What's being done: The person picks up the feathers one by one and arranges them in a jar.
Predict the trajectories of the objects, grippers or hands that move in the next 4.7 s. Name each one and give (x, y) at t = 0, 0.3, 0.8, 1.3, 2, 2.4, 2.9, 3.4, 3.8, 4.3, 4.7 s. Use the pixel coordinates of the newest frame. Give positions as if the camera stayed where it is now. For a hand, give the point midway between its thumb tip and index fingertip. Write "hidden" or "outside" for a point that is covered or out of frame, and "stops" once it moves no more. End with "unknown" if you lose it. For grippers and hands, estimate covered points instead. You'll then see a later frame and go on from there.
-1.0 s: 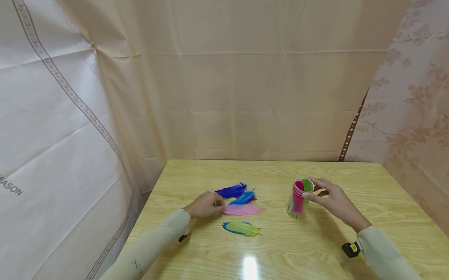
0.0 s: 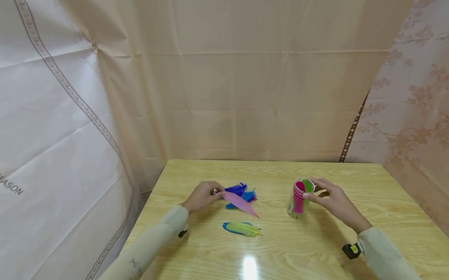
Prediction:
light pink feather: (239, 202) (240, 200) (240, 194) (244, 186) (251, 177) (254, 175) (259, 172) (264, 170) (269, 168) (274, 167) (280, 166)
left hand: (226, 194) (227, 191) (228, 185) (232, 178) (239, 169) (242, 166) (246, 162) (251, 159) (255, 157) (262, 156) (267, 155)

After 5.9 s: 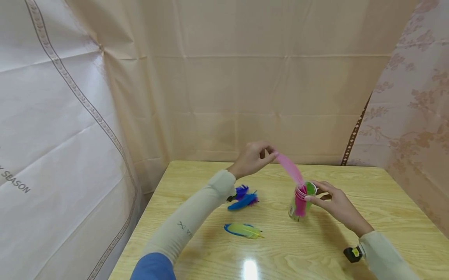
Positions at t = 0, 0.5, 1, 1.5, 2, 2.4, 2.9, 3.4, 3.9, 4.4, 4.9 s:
light pink feather: (290, 167) (294, 169) (299, 178) (303, 186) (305, 196) (305, 199) stops
left hand: (278, 155) (281, 158) (289, 165) (297, 175) (303, 183) (304, 186) (303, 184) (302, 187) (281, 183) (256, 181) (239, 183)

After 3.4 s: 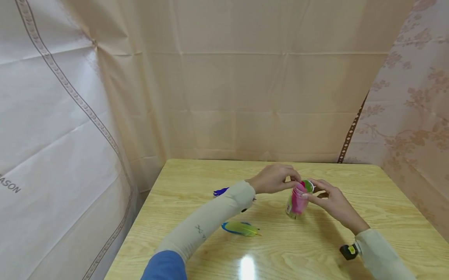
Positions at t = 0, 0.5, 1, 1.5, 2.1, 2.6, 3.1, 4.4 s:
dark blue feather: (221, 191) (221, 191) (221, 191) (221, 191) (221, 191) (234, 191) (234, 193) (237, 183)
left hand: (299, 185) (278, 182) (254, 180) (236, 182) (223, 190) (219, 196) (218, 194) (225, 177)

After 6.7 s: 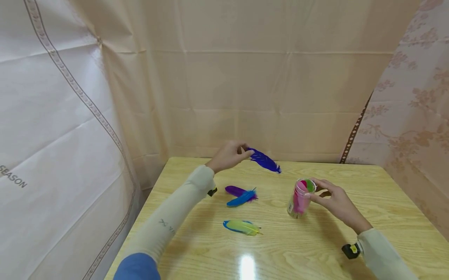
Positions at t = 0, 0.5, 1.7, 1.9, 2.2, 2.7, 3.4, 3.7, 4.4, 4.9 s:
dark blue feather: (264, 160) (279, 164) (294, 171) (298, 175) (301, 179) (304, 181) (304, 187) stops
left hand: (254, 153) (268, 154) (284, 162) (288, 165) (291, 169) (299, 174) (305, 186) (304, 182) (282, 177) (259, 182)

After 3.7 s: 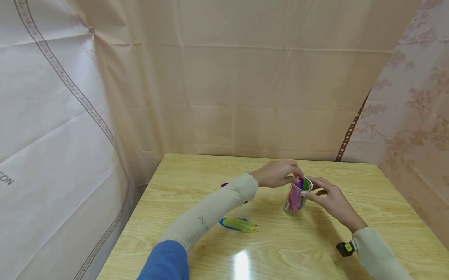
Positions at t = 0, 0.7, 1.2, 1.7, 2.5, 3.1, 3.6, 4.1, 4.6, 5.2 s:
purple feather: (224, 185) (224, 185) (224, 185) (224, 185) (239, 188) (242, 187) (246, 182) (247, 184) (246, 182) (248, 179)
left hand: (301, 181) (279, 175) (256, 180) (235, 184) (227, 187) (227, 185) (228, 180) (229, 178) (229, 174) (230, 170)

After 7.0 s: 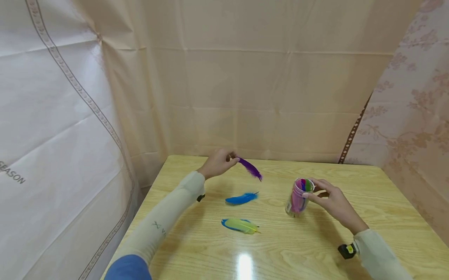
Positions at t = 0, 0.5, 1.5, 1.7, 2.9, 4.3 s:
purple feather: (250, 168) (255, 166) (269, 165) (272, 165) (296, 167) (305, 185)
left hand: (240, 160) (244, 157) (257, 155) (260, 155) (284, 154) (306, 181)

